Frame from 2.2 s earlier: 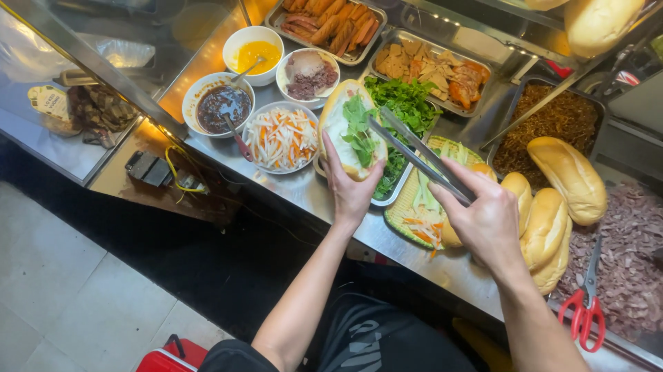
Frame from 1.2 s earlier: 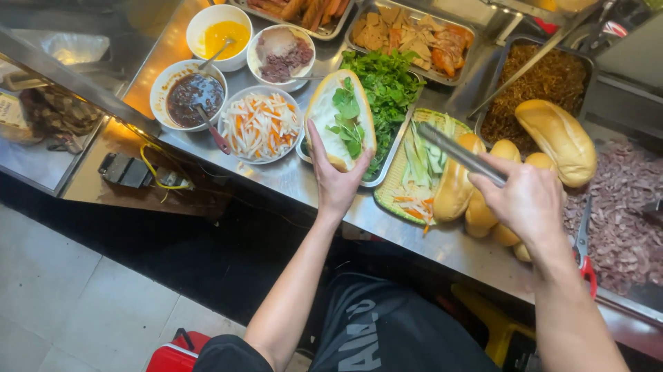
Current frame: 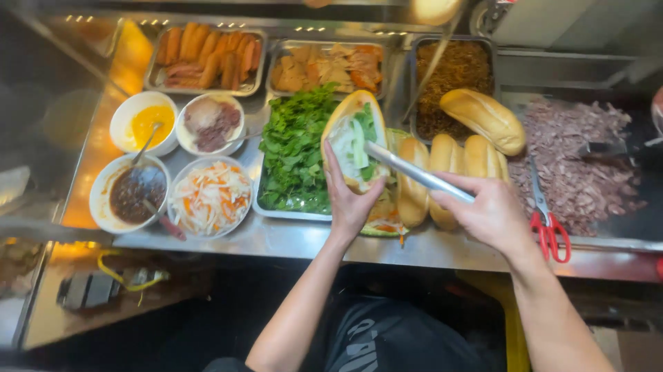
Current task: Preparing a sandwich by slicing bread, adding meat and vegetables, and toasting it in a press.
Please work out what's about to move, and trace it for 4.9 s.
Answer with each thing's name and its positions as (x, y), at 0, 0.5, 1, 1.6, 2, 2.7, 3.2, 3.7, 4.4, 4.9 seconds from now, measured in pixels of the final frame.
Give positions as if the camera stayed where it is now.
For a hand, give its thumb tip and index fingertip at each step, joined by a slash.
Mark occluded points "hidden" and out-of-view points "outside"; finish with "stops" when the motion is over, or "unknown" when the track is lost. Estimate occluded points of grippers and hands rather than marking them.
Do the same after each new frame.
split baguette sandwich: (355, 141) (441, 135) (535, 170) (538, 165) (536, 155) (583, 149) (567, 134) (560, 153) (527, 137) (548, 151)
metal tongs: (418, 173) (603, 230) (617, 230) (581, 203) (568, 183) (637, 176) (612, 204) (611, 194) (648, 206) (610, 225)
bunch of cucumber strips: (358, 145) (447, 138) (541, 172) (543, 167) (540, 158) (585, 152) hidden hidden hidden hidden
portion of shaved meat: hidden hidden hidden hidden hidden hidden (571, 125) (566, 145) (532, 130) (551, 144)
left hand: (384, 181)/(322, 141) (452, 179)/(408, 121) (549, 213)/(499, 151) (552, 207)/(502, 147) (545, 196)/(500, 136) (591, 193)/(550, 126) (575, 183)/(528, 117) (565, 195)/(529, 130) (525, 166)/(496, 119) (556, 196)/(514, 132)
right hand: (430, 193)/(435, 175) (593, 249)/(627, 237) (616, 250)/(630, 235) (581, 223)/(598, 205) (566, 204)/(586, 188) (630, 203)/(654, 186) (617, 236)/(646, 207) (613, 235)/(644, 203) (644, 245)/outside (612, 251)/(626, 237)

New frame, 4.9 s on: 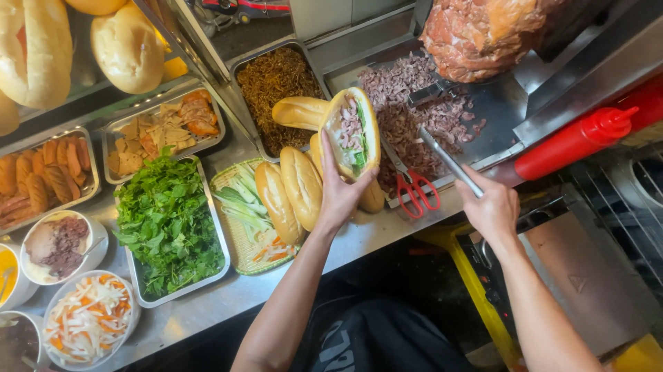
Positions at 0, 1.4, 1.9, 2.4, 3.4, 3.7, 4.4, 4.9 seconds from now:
split baguette sandwich: (351, 133) (355, 139) (360, 137) (342, 141) (249, 167) (177, 225) outside outside
metal tongs: (451, 162) (472, 170) (425, 180) (400, 172) (300, 167) (245, 209) (70, 339) (181, 260)
portion of shaved meat: (350, 126) (355, 132) (360, 129) (343, 134) (257, 168) (183, 223) outside outside
left hand: (375, 169)/(319, 128) (381, 177)/(323, 134) (386, 180)/(324, 135) (374, 185)/(305, 137) (290, 210)/(207, 181) (235, 245)/(137, 253) outside outside
right hand: (460, 185)/(467, 166) (483, 191)/(489, 173) (444, 210)/(447, 180) (416, 203)/(420, 166) (323, 194)/(318, 158) (277, 226)/(260, 196) (100, 341)/(82, 314) (198, 281)/(204, 247)

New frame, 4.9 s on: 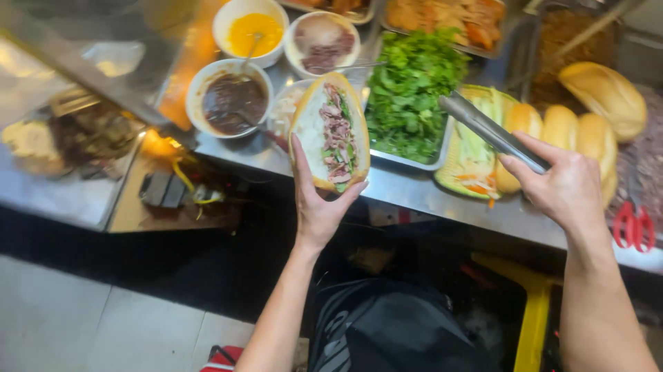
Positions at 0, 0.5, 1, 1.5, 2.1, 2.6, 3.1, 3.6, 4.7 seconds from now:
split baguette sandwich: (330, 132) (435, 143) (463, 133) (475, 119) (461, 116) (468, 121) (417, 121) (434, 136) (399, 128)
metal tongs: (493, 133) (540, 193) (614, 176) (594, 176) (576, 177) (595, 141) (561, 174) (535, 177) (515, 114)
portion of shaved meat: (336, 132) (441, 145) (467, 134) (478, 123) (470, 108) (478, 115) (422, 117) (442, 132) hidden
left hand: (363, 184)/(290, 136) (451, 193)/(404, 130) (478, 180)/(431, 122) (495, 169)/(441, 109) (483, 166)/(428, 105) (488, 179)/(432, 114) (440, 168)/(379, 117) (456, 182)/(401, 125) (428, 177)/(360, 122)
right hand: (506, 161)/(523, 138) (547, 221)/(551, 197) (602, 206)/(606, 181) (576, 206)/(586, 177) (555, 210)/(570, 175) (564, 178)/(581, 145) (555, 192)/(566, 168) (537, 194)/(536, 174) (503, 152)/(516, 120)

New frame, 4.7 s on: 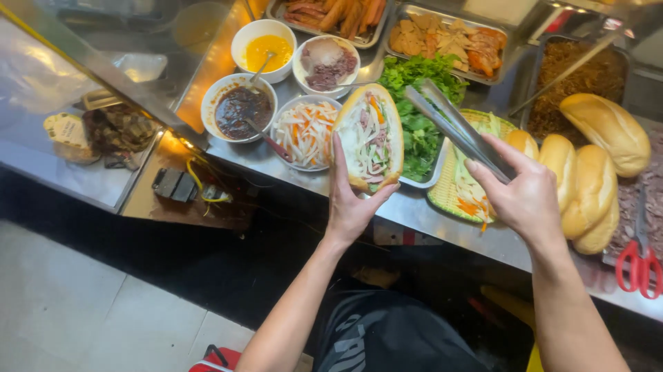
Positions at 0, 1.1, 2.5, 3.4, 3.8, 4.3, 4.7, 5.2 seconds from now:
split baguette sandwich: (369, 138) (178, 178) (198, 138) (191, 150) (189, 172) (237, 139) (434, 142) outside
metal tongs: (458, 129) (409, 146) stops
sauce ladle with reddish handle: (265, 138) (244, 127) (259, 108) (221, 138) (228, 117) (251, 126) (272, 133) hidden
left hand: (395, 187)/(332, 131) (173, 213)/(150, 187) (198, 162)/(173, 132) (181, 185)/(162, 147) (178, 207)/(161, 172) (218, 187)/(210, 139) (367, 175)/(372, 122) (656, 282)/(646, 247)
right hand: (468, 169)/(484, 140) (257, 152)/(266, 126) (324, 96)/(319, 93) (299, 154)/(304, 139) (281, 130)/(282, 116) (300, 144)/(301, 133) (460, 179)/(466, 145) (623, 324)/outside

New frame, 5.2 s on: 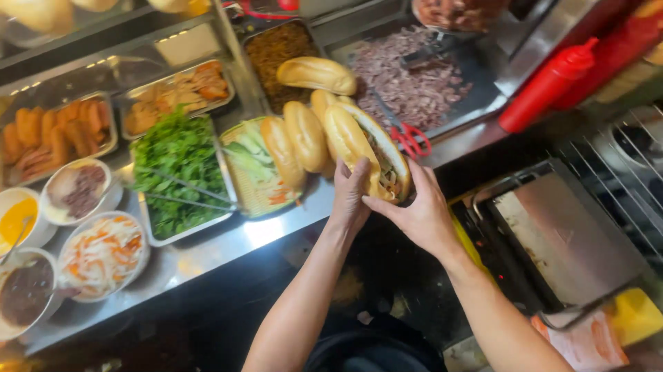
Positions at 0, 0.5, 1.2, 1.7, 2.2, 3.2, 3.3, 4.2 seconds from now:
split baguette sandwich: (368, 152) (526, 181) (485, 302) (547, 255) (529, 256) hidden hidden hidden
steel sandwich press lid: (565, 238) (565, 238) (553, 238) (623, 230) (600, 234) (553, 240) stops
left hand: (366, 160)/(360, 138) (545, 188)/(528, 168) (480, 234)/(483, 225) (601, 189)/(603, 180) (559, 206)/(563, 202) (479, 233)/(481, 224) (478, 231)/(479, 225) (515, 272)/(516, 240)
right hand: (366, 206)/(400, 152) (526, 225)/(542, 209) (480, 334)/(485, 328) (533, 262)/(539, 263) (539, 261)/(542, 264) (480, 246)/(472, 248) (486, 242)/(477, 244) (561, 228)/(584, 220)

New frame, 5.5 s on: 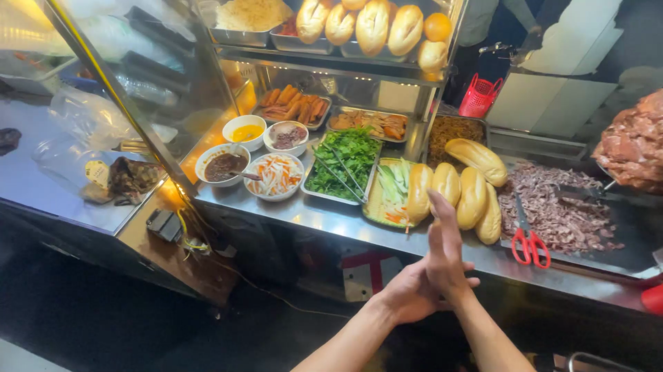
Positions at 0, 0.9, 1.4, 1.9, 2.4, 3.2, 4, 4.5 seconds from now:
whole baguette roll: (477, 160) (477, 160) (478, 152) (482, 143) (422, 136) (319, 172) (335, 158) (408, 122)
left hand: (439, 249)/(471, 262) (437, 127)/(440, 138) (437, 179)/(436, 182) (398, 159)/(401, 164) (409, 142)/(411, 152) (320, 172)/(323, 174) (334, 157)/(332, 160) (410, 122)/(401, 121)
right hand: (434, 226)/(433, 192) (512, 170)/(501, 183) (492, 170)/(512, 156) (483, 154)/(507, 141) (425, 145)/(436, 136) (407, 127)/(408, 134) (403, 130)/(411, 134) (440, 162)/(438, 157)

